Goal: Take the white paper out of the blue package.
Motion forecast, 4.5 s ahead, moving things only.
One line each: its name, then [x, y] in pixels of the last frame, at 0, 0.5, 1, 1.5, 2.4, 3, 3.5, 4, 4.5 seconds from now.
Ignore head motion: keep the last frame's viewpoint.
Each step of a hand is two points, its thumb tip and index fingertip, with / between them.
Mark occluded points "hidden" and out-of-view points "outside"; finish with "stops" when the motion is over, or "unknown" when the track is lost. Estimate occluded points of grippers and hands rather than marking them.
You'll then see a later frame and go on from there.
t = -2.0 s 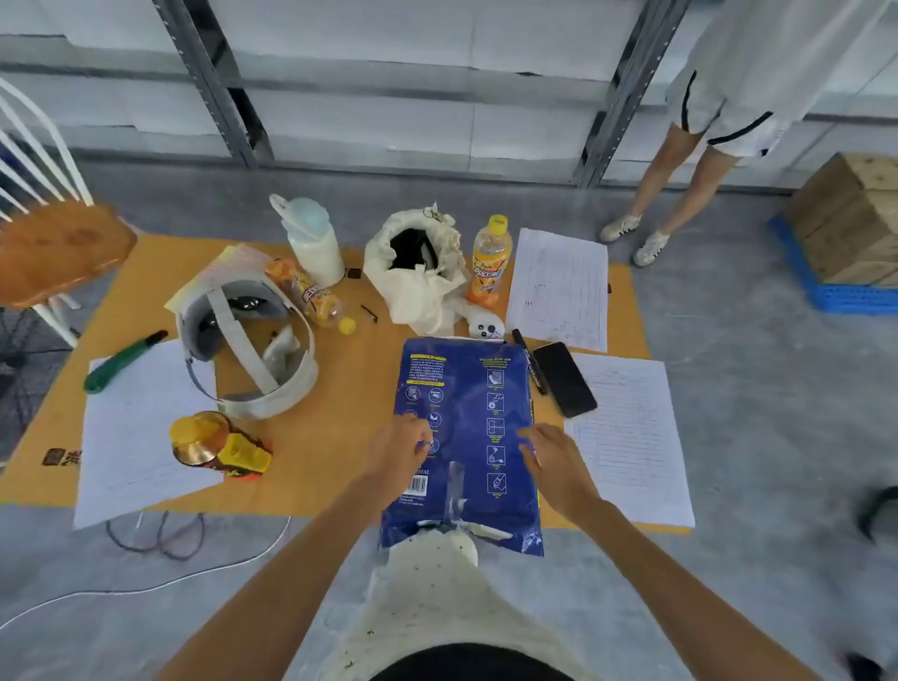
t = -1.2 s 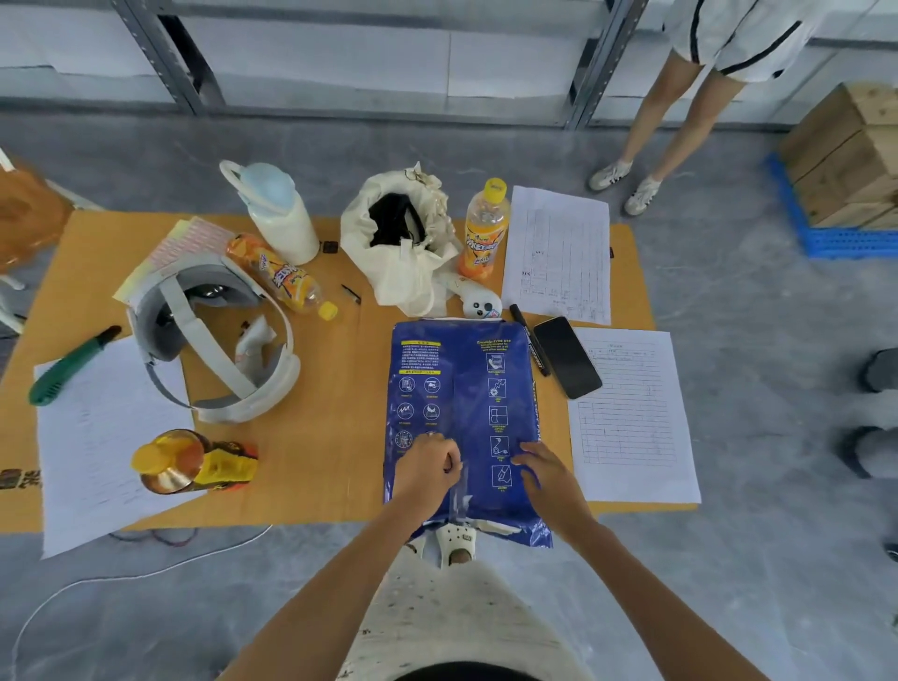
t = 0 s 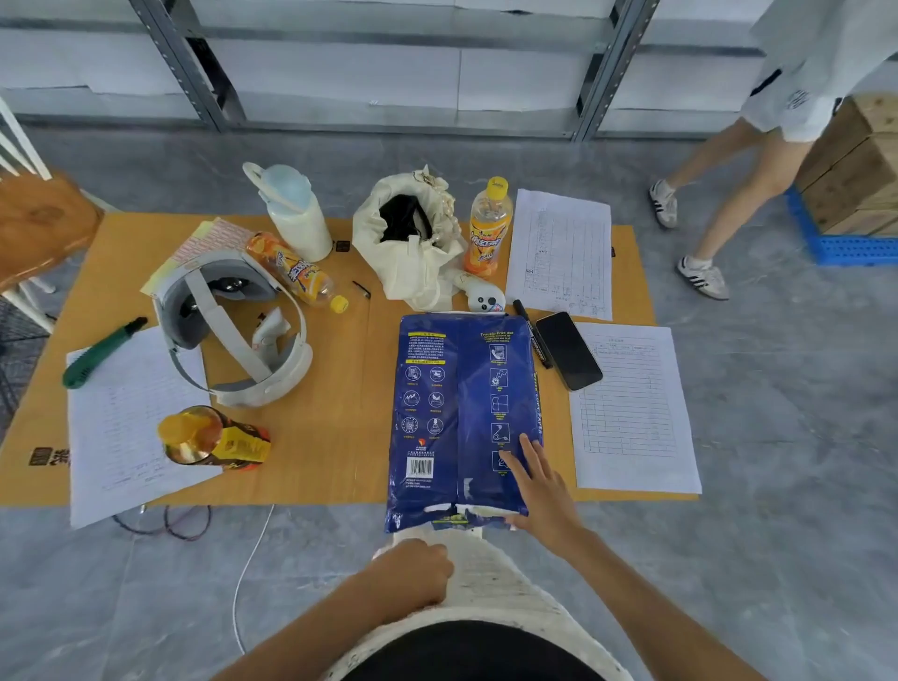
stack of blank white paper: hidden [482, 459] [482, 459] [482, 459] [465, 447] [464, 444] [472, 427] [485, 415] [503, 220]
left hand: [406, 587]/[408, 588] [419, 531]/[419, 495] [426, 545]/[412, 489] [383, 460]/[378, 457] [401, 529]/[429, 473] [403, 524]/[422, 495] [414, 478]/[421, 479] [417, 311]/[418, 319] outside
right hand: [498, 509]/[504, 448] [535, 472]/[543, 479] [555, 464]/[561, 474] [555, 461]/[564, 467] [508, 498]/[500, 455] [517, 490]/[504, 462] [516, 496]/[513, 466] [544, 410]/[539, 396] [563, 260]/[553, 251]

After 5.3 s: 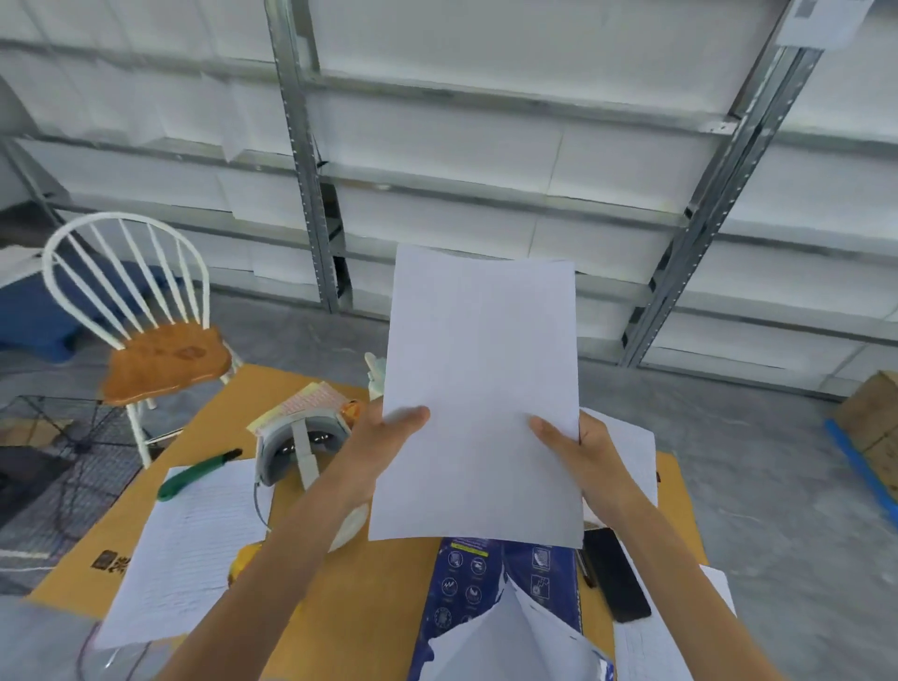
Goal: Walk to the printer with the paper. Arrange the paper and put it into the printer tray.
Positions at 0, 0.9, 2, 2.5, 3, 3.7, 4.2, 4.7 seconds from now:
stack of blank white paper: [480, 397] outside hidden hidden hidden hidden hidden hidden
right hand: [533, 419]/[526, 413] outside unknown

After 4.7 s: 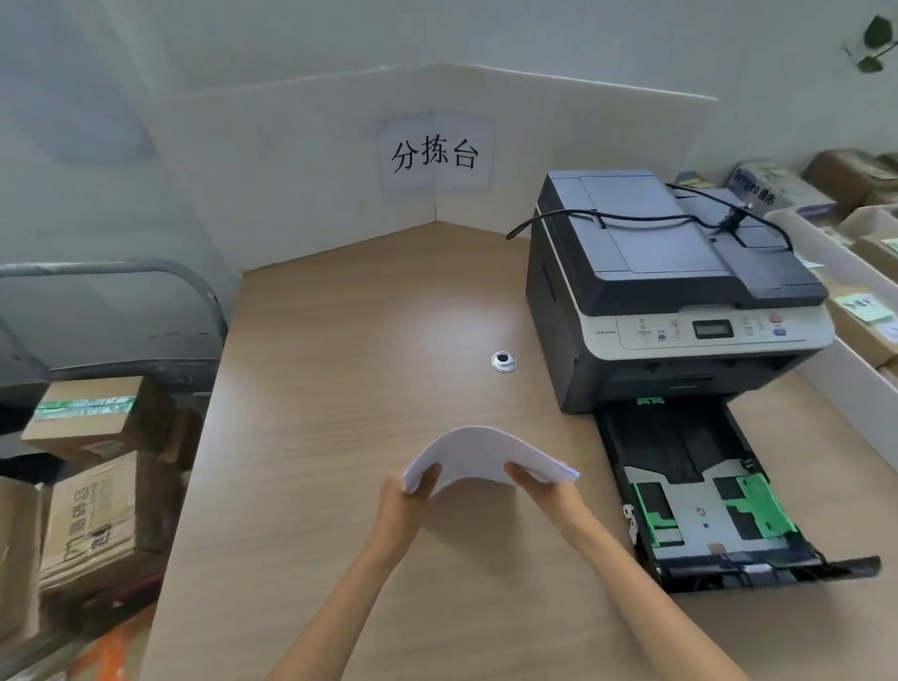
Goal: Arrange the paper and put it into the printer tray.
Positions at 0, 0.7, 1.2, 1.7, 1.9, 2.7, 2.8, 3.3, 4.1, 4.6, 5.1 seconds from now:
stack of blank white paper: [481, 455] [479, 458] [424, 411] [419, 494] [424, 485] [442, 496] [431, 488] [433, 400] [696, 592] [853, 628] [766, 511]
left hand: [437, 467]/[445, 461] [433, 464]/[436, 479] [376, 448]/[375, 421] [321, 497]/[338, 468] [338, 489]/[345, 487] [363, 517]/[363, 533] [351, 492]/[354, 504] [295, 460]/[360, 437] [612, 615]/[637, 608] [759, 601]/[764, 612] [695, 496]/[693, 496]
right hand: [511, 466]/[515, 462] [509, 468]/[510, 473] [522, 435]/[506, 424] [513, 479]/[503, 461] [502, 480]/[498, 469] [510, 484]/[502, 482] [512, 464]/[503, 462] [532, 447]/[528, 439] [832, 605]/[777, 595] outside [841, 523]/[821, 520]

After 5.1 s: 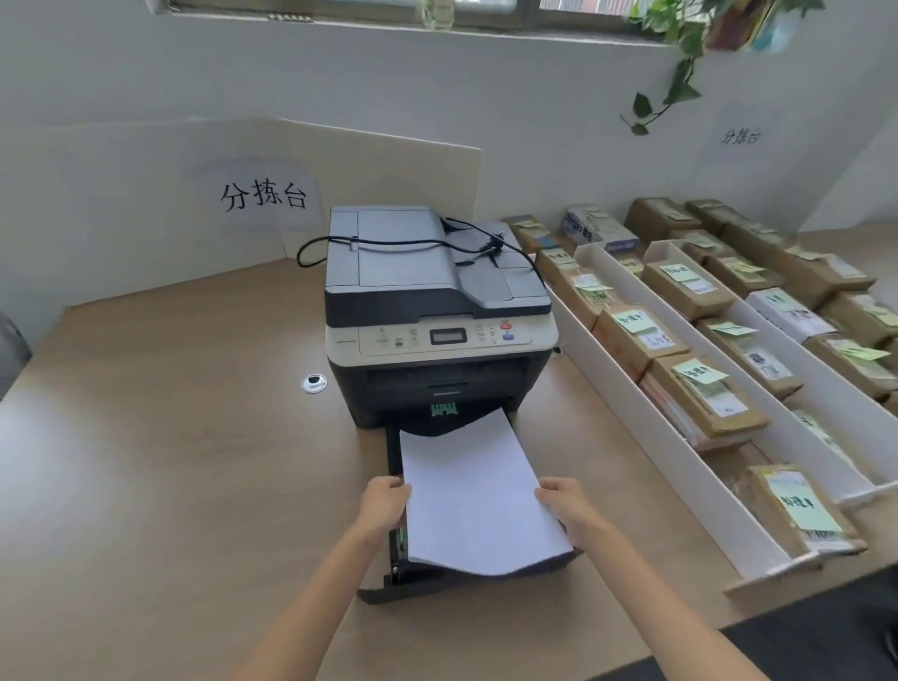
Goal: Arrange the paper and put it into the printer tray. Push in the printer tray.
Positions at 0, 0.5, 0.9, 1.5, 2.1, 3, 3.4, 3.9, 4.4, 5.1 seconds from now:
stack of blank white paper: [474, 496] [469, 482] [463, 487] [458, 472] stops
black printer paper tray: [463, 580] [463, 580] [463, 580] [463, 580] [460, 539] [458, 528] [457, 527] [458, 525] [457, 526] [451, 487]
left hand: [407, 486]/[415, 488] [409, 486]/[415, 476] [402, 504]/[406, 495] [406, 482]/[412, 469] [375, 519]/[385, 495] [382, 547]/[395, 509] [382, 554]/[397, 515] [372, 539]/[392, 513] [354, 573]/[348, 581] [354, 476]/[362, 485]
right hand: [539, 502]/[521, 500] [529, 496]/[515, 489] [523, 495]/[507, 491] [510, 468]/[502, 462] [540, 488]/[531, 478] [541, 522]/[529, 496] [548, 527]/[527, 498] [548, 519]/[533, 500] [576, 543]/[579, 553] [548, 455]/[551, 461]

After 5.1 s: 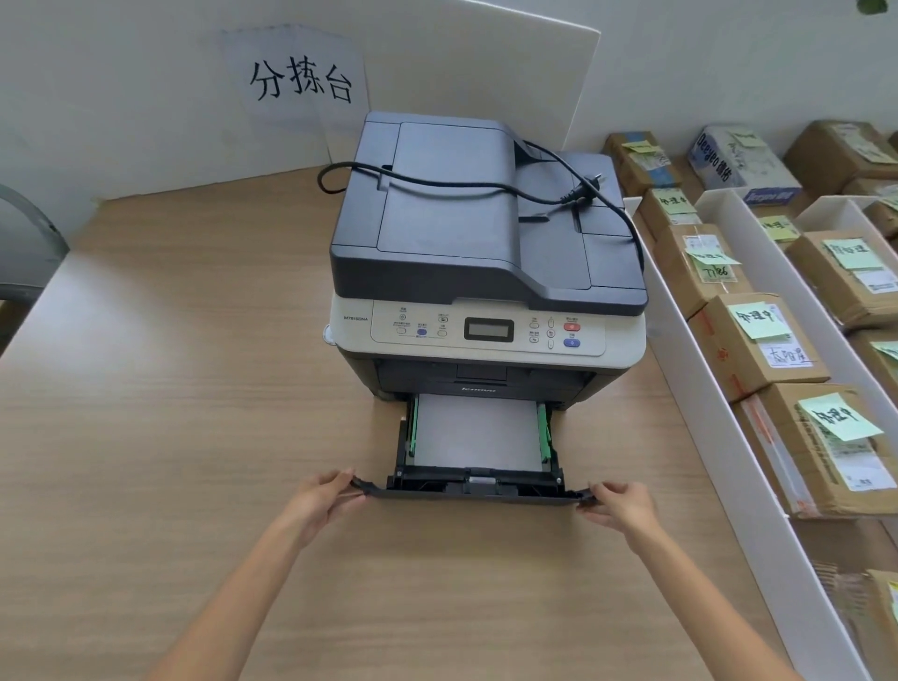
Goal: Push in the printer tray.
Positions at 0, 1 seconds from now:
black printer paper tray: [477, 456] [478, 414]
left hand: [353, 472]/[362, 480] [377, 419]/[375, 374]
right hand: [590, 490]/[593, 493] [562, 428]/[576, 392]

